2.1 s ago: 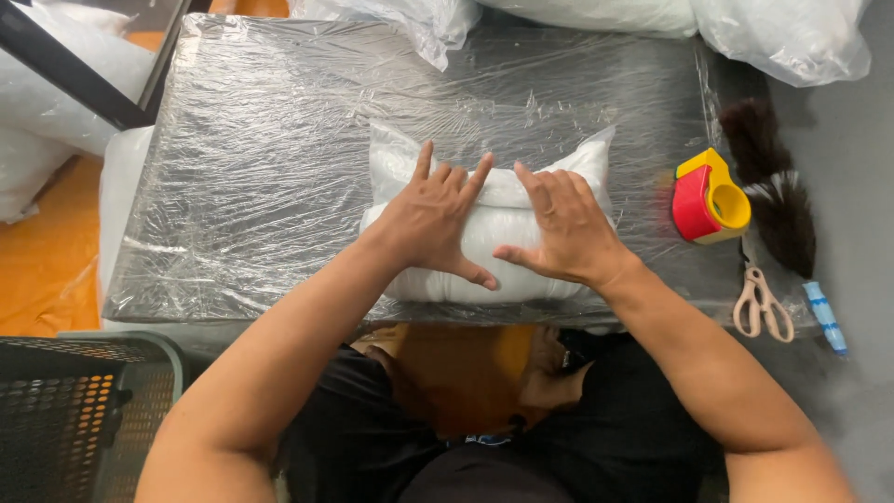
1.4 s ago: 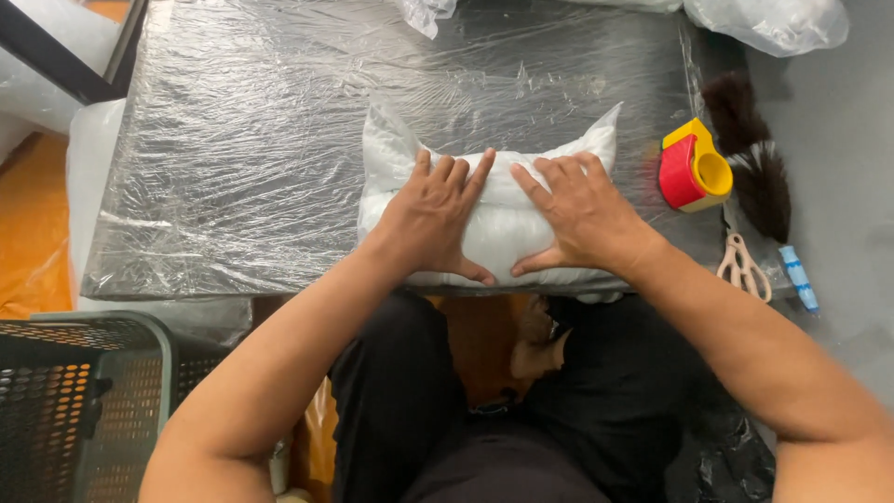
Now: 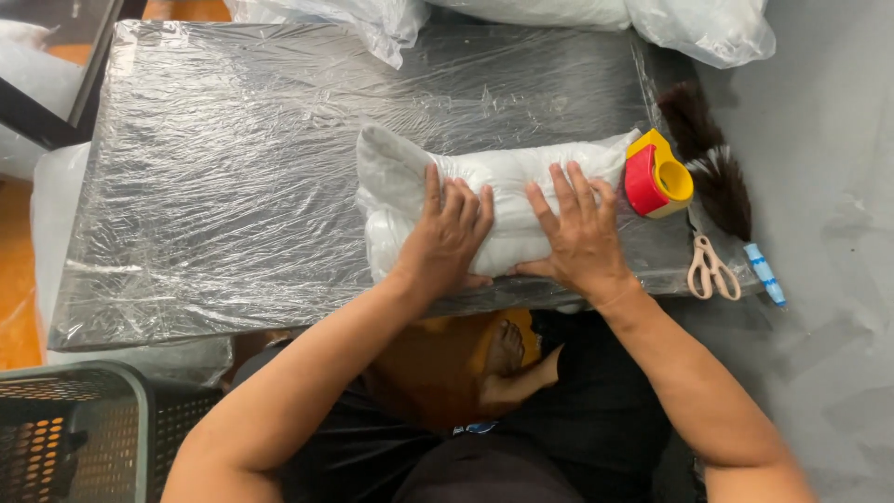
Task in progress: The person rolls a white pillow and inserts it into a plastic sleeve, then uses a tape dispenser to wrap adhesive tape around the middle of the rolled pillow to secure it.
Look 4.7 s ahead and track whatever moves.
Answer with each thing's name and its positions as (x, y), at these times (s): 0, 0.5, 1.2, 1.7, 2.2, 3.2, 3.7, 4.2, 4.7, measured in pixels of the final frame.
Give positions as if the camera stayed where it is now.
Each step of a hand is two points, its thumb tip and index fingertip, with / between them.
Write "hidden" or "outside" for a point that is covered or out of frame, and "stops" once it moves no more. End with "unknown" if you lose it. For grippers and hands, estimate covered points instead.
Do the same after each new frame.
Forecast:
white pillow in clear plastic sleeve: (492, 210) (488, 216) (490, 189) (495, 193) (493, 193) (488, 194) (480, 200) (472, 204) (470, 200)
red and yellow tape dispenser: (657, 177) (657, 177) (657, 177) (657, 177) (656, 170) (780, 114) (636, 110) (491, 175) (482, 195)
left hand: (483, 281)/(490, 188) (483, 286)/(491, 199) (498, 244)/(506, 181) (484, 230)/(501, 196) (476, 233)/(501, 203) (480, 227)/(502, 205) (485, 235)/(504, 205) (485, 236)/(500, 203) (471, 225)/(479, 188)
right hand: (516, 267)/(528, 186) (508, 266)/(533, 198) (518, 242)/(547, 174) (517, 253)/(542, 180) (643, 183)/(688, 157) (852, 87)/(833, 99) (705, 44)/(690, 72) (502, 126)/(496, 157) (461, 159)/(477, 189)

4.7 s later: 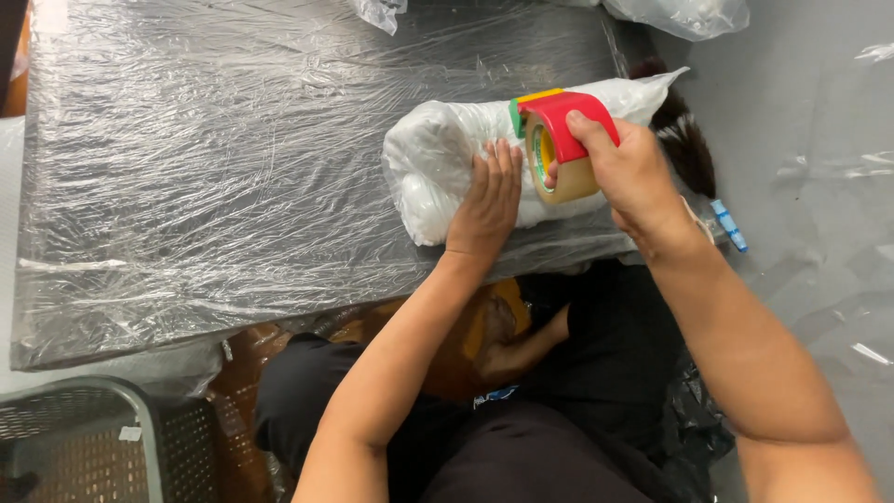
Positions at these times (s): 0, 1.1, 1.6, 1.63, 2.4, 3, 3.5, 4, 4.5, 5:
white pillow in clear plastic sleeve: (510, 162) (529, 168) (540, 184) (539, 185) (548, 209) (551, 203) (538, 184) (544, 183) (542, 191) (536, 204)
red and yellow tape dispenser: (567, 144) (592, 309) (578, 318) (577, 319) (571, 330) (564, 344) (574, 350) (605, 355) (666, 358) (782, 322)
left hand: (511, 187)/(518, 149) (534, 240)/(522, 139) (518, 263)/(531, 162) (523, 263)/(532, 162) (547, 279)/(548, 216) (563, 259)/(546, 207) (542, 266)/(558, 156) (588, 256)/(555, 173) (616, 229)/(645, 153) (613, 267)/(653, 202)
right hand: (539, 110)/(541, 144) (602, 316)/(585, 330) (580, 330)/(572, 342) (579, 330)/(571, 341) (561, 338)/(558, 356) (562, 315)/(556, 340) (566, 327)/(566, 349) (602, 344)/(592, 362) (681, 354)/(658, 358) (816, 323)/(775, 342)

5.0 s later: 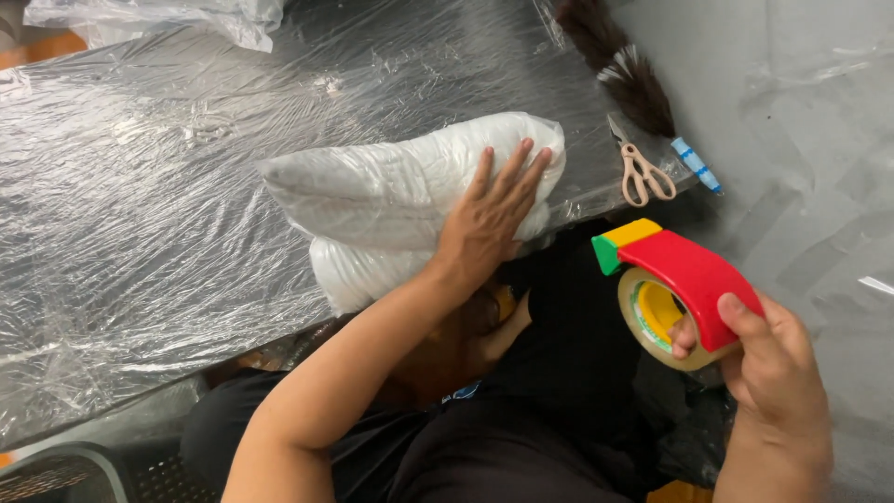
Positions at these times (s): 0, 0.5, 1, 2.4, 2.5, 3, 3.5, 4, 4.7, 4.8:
white pillow in clear plastic sleeve: (423, 203) (414, 196) (411, 193) (412, 185) (413, 187) stops
red and yellow tape dispenser: (679, 296) (675, 268) (657, 259) (650, 241) (650, 240) (642, 238) (657, 227) (613, 170) (575, 145) (574, 147)
left hand: (525, 251)/(548, 173) (518, 241)/(534, 143) (508, 245)/(486, 119) (521, 225)/(530, 120) (521, 220)/(532, 125) (510, 191)/(549, 160) (534, 215)/(542, 169) (537, 216)/(542, 174) (529, 213)/(532, 189) (519, 215)/(519, 192)
right hand: (721, 291)/(688, 316) (721, 263)/(681, 256) (696, 254)/(667, 236) (688, 235)/(657, 226) (689, 234)/(658, 223) (680, 232)/(654, 219) (700, 222)/(665, 225) (642, 137)/(617, 185) (596, 86)/(586, 127) (593, 95)/(584, 135)

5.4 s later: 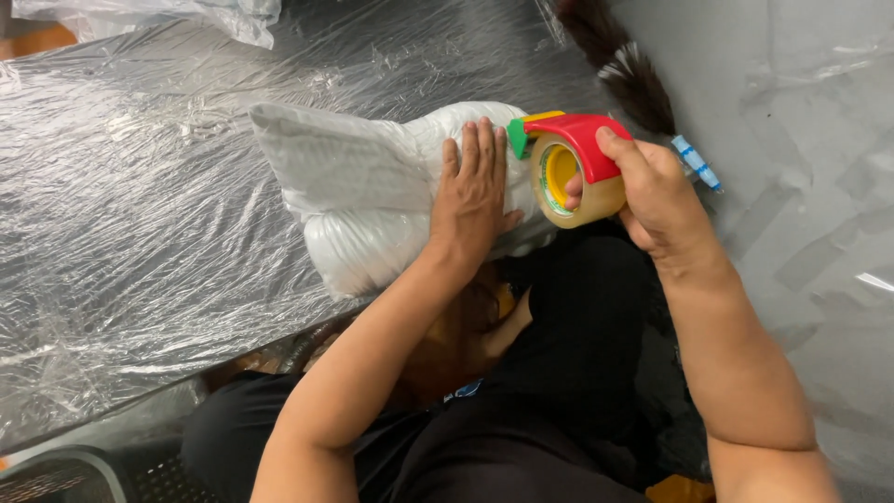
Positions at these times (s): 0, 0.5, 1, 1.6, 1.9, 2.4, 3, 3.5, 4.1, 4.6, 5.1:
red and yellow tape dispenser: (576, 168) (586, 194) (587, 262) (568, 264) (568, 266) (562, 276) (573, 288) (583, 324) (562, 330) (557, 329) (510, 321)
left hand: (519, 219)/(501, 131) (516, 212)/(497, 128) (515, 211)/(495, 131) (538, 206)/(491, 135) (533, 210)/(494, 135) (531, 213)/(499, 143) (534, 202)/(521, 174) (540, 214)/(499, 137) (379, 230)/(302, 105) (378, 288)/(322, 210) (419, 275)/(373, 240)
right hand: (595, 129)/(584, 165) (616, 166)/(593, 196) (617, 261)/(597, 273) (591, 261)/(574, 270) (569, 277)/(563, 293) (569, 301)/(574, 309) (564, 280)/(562, 301) (595, 298)/(588, 325) (580, 312)/(574, 348) (579, 313)/(568, 340) (540, 326)/(526, 341)

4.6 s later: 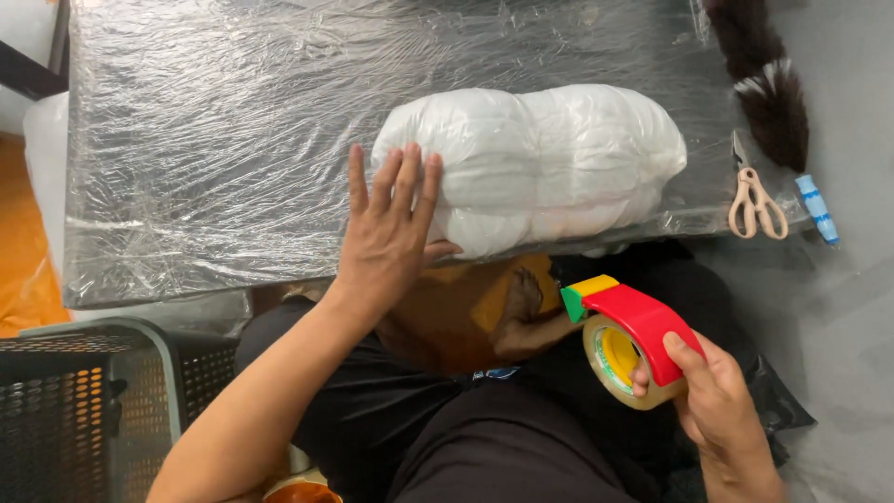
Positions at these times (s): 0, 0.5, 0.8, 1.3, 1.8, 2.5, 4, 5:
white pillow in clear plastic sleeve: (525, 168) (526, 150) (521, 151) (516, 153) (516, 154) (509, 157) (500, 162) (520, 158)
red and yellow tape dispenser: (636, 342) (617, 323) (569, 283) (601, 268) (537, 271) (484, 230) (490, 244) (520, 280)
left hand: (460, 251)/(437, 157) (514, 249)/(478, 201) (513, 250)/(472, 218) (512, 249)/(476, 217) (510, 251)/(475, 220) (511, 252)/(466, 223) (503, 242)/(419, 196) (511, 250)/(455, 191)
right hand: (668, 333)/(644, 357) (659, 337)/(626, 347) (594, 298)/(578, 283) (630, 278)/(616, 243) (549, 285)/(549, 276) (472, 232)/(487, 242) (485, 265)/(507, 274) (519, 317)/(530, 303)

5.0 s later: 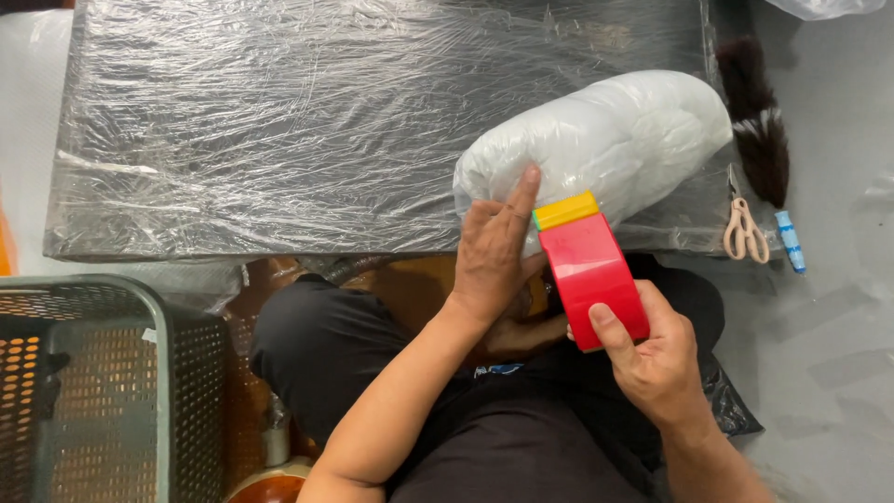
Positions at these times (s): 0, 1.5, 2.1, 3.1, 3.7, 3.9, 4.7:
white pillow in clear plastic sleeve: (590, 158) (593, 141) (600, 144) (622, 172) (627, 171) stops
red and yellow tape dispenser: (590, 272) (604, 322) (588, 316) (593, 337) (602, 334) (599, 336) (578, 344)
left hand: (554, 246)/(530, 180) (549, 225)/(548, 144) (572, 250)/(551, 154) (586, 275)/(581, 228) (581, 274)/(589, 224) (577, 276)/(589, 233) (567, 252)/(591, 226)
right hand: (592, 307)/(593, 296) (616, 353)/(605, 351) (593, 339)/(584, 336) (609, 332)/(588, 338) (610, 334)/(599, 348) (599, 346)/(589, 356) (575, 329)/(573, 350)

